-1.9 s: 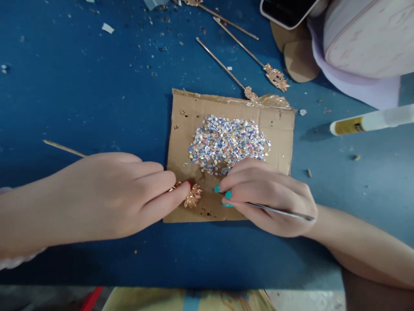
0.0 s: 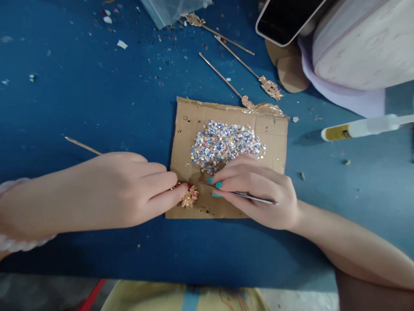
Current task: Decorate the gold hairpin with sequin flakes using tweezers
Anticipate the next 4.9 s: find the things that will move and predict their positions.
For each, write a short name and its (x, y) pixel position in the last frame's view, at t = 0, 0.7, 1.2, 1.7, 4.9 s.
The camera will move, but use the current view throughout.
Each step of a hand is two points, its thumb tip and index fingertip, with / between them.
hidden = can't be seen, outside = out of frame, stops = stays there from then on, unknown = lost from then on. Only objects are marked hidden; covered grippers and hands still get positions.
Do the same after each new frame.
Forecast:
metal tweezers: (239, 194) (236, 192) (246, 202) (245, 207) (242, 212)
right hand: (214, 190)/(217, 196) (214, 189)/(217, 197) (217, 198)/(221, 204) (218, 202)/(219, 207) (220, 207)/(220, 213)

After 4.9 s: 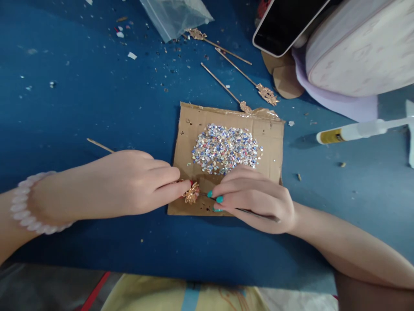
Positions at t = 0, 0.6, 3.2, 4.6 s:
gold flower hairpin: hidden (192, 187) (190, 179) (189, 182)
metal tweezers: (241, 208) (244, 209) (242, 219) (235, 226)
right hand: (219, 204)/(219, 209) (223, 204)/(221, 210) (225, 212)/(223, 222) (217, 226)/(216, 223)

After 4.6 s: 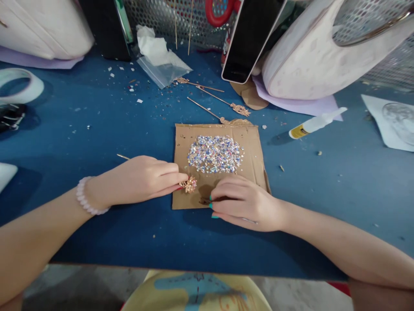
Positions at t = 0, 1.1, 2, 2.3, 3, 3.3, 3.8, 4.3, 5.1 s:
metal tweezers: (230, 213) (206, 206) (248, 161) (248, 161) (249, 158) (247, 153) (250, 162) (252, 161) (249, 154)
right hand: (213, 213)/(214, 214) (211, 211)/(211, 213) (234, 160)/(234, 162) (232, 158)/(233, 162) (233, 155)/(232, 159) (232, 152)/(232, 156) (235, 159)/(235, 163) (239, 157)/(239, 163) (236, 152)/(236, 157)

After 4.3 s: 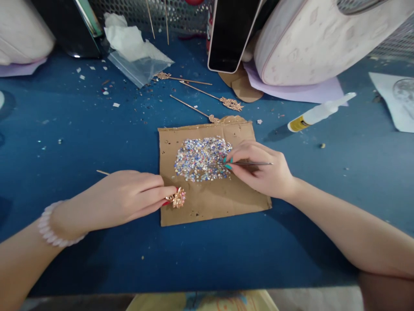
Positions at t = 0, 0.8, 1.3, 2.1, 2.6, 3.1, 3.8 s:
metal tweezers: (246, 163) (242, 155) (235, 149) (236, 154) (241, 153) (242, 152) (239, 151)
right hand: (232, 160)/(231, 167) (228, 154)/(229, 160) (222, 149)/(222, 156) (223, 153)/(224, 161) (225, 151)/(226, 159) (226, 152)/(226, 159) (222, 151)/(222, 158)

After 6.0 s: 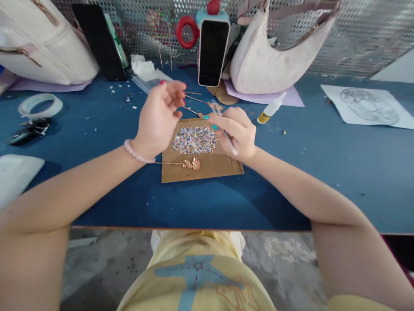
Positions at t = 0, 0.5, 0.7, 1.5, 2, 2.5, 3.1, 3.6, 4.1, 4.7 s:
metal tweezers: (207, 118) (192, 109) (191, 91) (223, 128) (229, 128) (228, 131) (229, 131) (230, 130) (228, 129) (226, 131)
left hand: (163, 84)/(187, 87) (255, 105)/(277, 111) (240, 128)/(271, 130) (172, 129)/(177, 133) (176, 154)/(170, 156) (175, 155)/(168, 158) (172, 152)/(169, 158) stops
right hand: (211, 124)/(197, 121) (188, 101)/(166, 97) (203, 91)/(186, 84) (218, 130)/(216, 132) (220, 129)/(217, 131) (219, 134)/(216, 135) (220, 131)/(217, 135) (221, 130)/(218, 133) (220, 130)/(217, 133) (218, 133)/(215, 135)

